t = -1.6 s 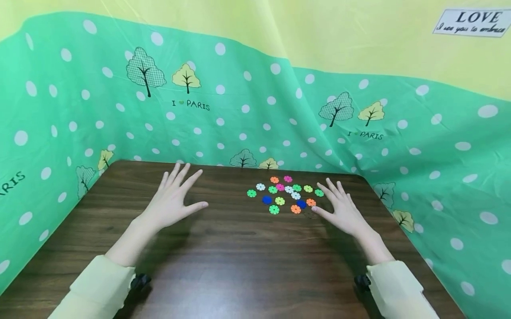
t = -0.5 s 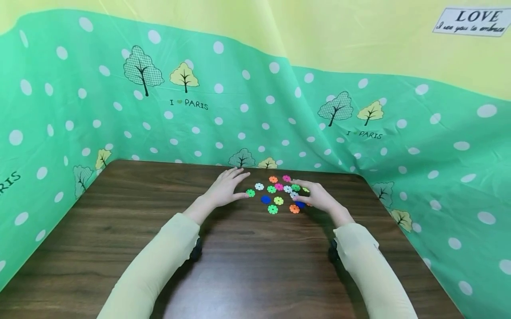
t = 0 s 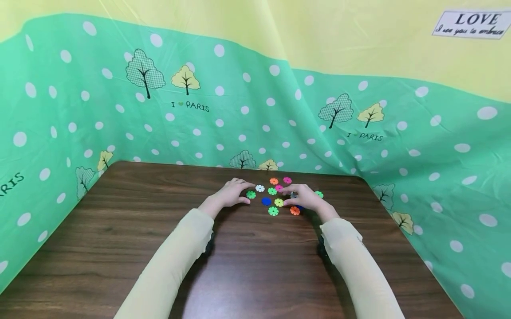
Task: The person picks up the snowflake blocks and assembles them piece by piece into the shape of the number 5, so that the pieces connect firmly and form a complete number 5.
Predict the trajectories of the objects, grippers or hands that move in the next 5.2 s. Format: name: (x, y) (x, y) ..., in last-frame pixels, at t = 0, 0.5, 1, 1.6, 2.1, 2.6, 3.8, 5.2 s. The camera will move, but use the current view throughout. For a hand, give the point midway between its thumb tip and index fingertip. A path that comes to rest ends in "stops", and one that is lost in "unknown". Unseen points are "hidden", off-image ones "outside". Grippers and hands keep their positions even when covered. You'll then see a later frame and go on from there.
green snowflake block: (252, 195) (251, 196) (249, 197) (244, 192) (241, 183) (242, 193) (238, 210) (235, 212)
yellow snowflake block: (279, 202) (279, 202) (280, 201) (280, 194) (277, 188) (266, 192) (248, 210) (248, 213)
left hand: (261, 195) (259, 196) (256, 197) (251, 190) (248, 181) (249, 190) (246, 206) (250, 214)
right hand: (289, 199) (287, 203) (288, 202) (290, 194) (286, 189) (277, 194) (258, 211) (262, 213)

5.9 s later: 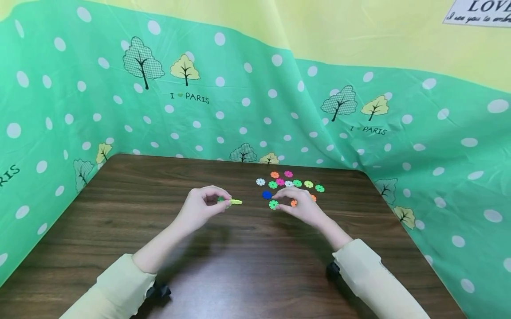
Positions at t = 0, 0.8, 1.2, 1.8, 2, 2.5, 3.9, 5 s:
green snowflake block: (274, 205) (273, 205) (275, 205) (277, 198) (275, 196) (268, 192) (255, 197) (253, 201)
left hand: (238, 203) (237, 202) (239, 203) (239, 200) (239, 199) (244, 197) (248, 198) (250, 201)
right hand: (282, 204) (280, 206) (282, 207) (284, 201) (283, 198) (275, 193) (262, 199) (262, 206)

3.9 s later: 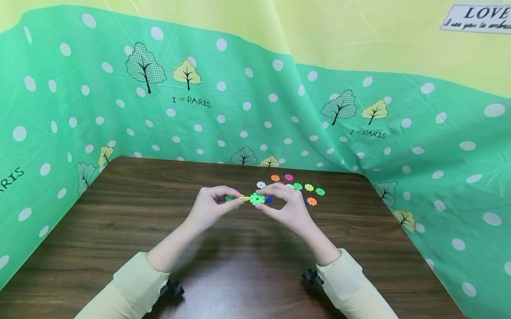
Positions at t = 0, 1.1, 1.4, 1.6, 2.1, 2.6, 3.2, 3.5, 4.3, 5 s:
green snowflake block: (230, 198) (230, 201) (229, 202) (230, 201) (230, 205) (228, 205) (222, 205) stops
yellow snowflake block: (245, 198) (246, 201) (246, 202) (246, 200) (241, 204) (239, 203) (233, 204) (230, 203) stops
green snowflake block: (257, 199) (255, 204) (255, 204) (255, 202) (252, 206) (250, 205) (245, 205) stops
left hand: (250, 201) (252, 204) (252, 205) (250, 203) (258, 208) (256, 208) (249, 209) stops
right hand: (264, 202) (263, 209) (262, 209) (263, 205) (262, 206) (270, 205) (294, 199) (300, 202) (305, 208) (307, 204)

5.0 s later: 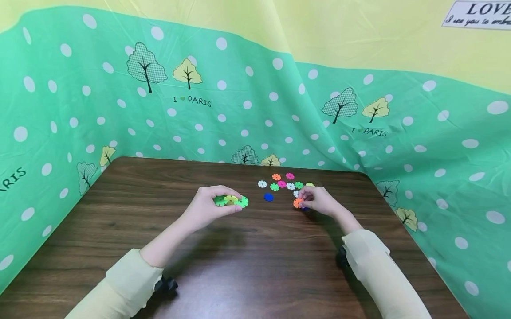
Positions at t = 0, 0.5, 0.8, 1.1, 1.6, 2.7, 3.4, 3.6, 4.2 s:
orange snowflake block: (298, 203) (291, 195) (284, 190) (274, 190) (262, 199) (258, 201) (257, 201) stops
right hand: (308, 203) (300, 195) (293, 191) (284, 191) (271, 200) (264, 202) stops

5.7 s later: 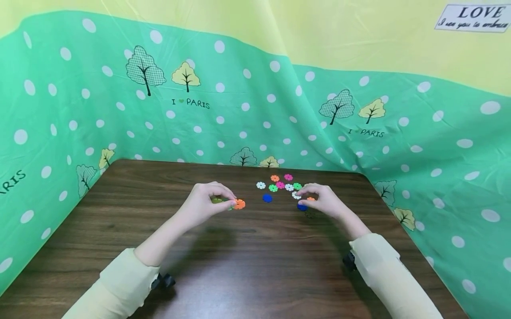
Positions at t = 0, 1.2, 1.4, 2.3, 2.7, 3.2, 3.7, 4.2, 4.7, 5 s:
green snowflake block: (229, 206) (229, 206) (229, 206) (230, 201) (231, 200) stops
orange snowflake block: (239, 205) (238, 204) (239, 204) (238, 197) (240, 196) (242, 196) (246, 197) (248, 202) stops
blue snowflake block: (303, 207) (301, 206) (302, 206) (298, 191) (289, 188) (276, 191) (262, 198) (258, 202) stops
left hand: (243, 204) (242, 203) (242, 204) (242, 198) (244, 197) (245, 197) (250, 198) (252, 202) stops
right hand: (306, 200) (310, 207) (311, 207) (309, 192) (299, 189) (284, 190) (271, 196) (266, 198) stops

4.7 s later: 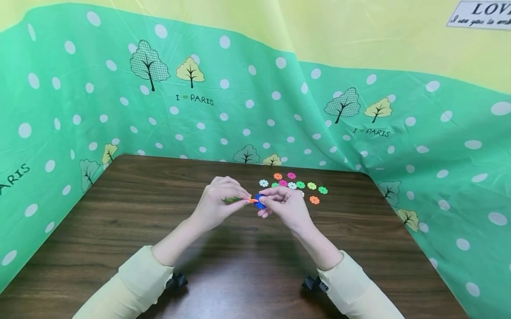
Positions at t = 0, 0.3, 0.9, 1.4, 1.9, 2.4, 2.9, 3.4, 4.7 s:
green snowflake block: (228, 201) (228, 200) (225, 195) (233, 166) (240, 153) (241, 154) (247, 152) (239, 152) (229, 156)
yellow snowflake block: hidden hidden hidden (241, 172) (245, 162) (244, 164) (247, 162) (240, 162) (229, 166)
green snowflake block: (238, 199) (238, 199) (235, 194) (249, 177) (250, 170) (247, 174) (248, 172) (239, 172) (229, 176)
orange snowflake block: (253, 201) (253, 200) (249, 196) (257, 183) (256, 179) (251, 183) (249, 183) (240, 182) (229, 186)
blue snowflake block: (260, 201) (261, 200) (258, 197) (265, 188) (262, 187) (256, 191) (252, 192) (241, 191) (230, 195)
left hand: (258, 202) (258, 201) (255, 197) (251, 188) (259, 186) (258, 188) (255, 189) (246, 189) (234, 193)
right hand: (268, 198) (268, 196) (271, 194) (276, 187) (273, 187) (268, 192) (270, 194) (293, 195) (316, 210)

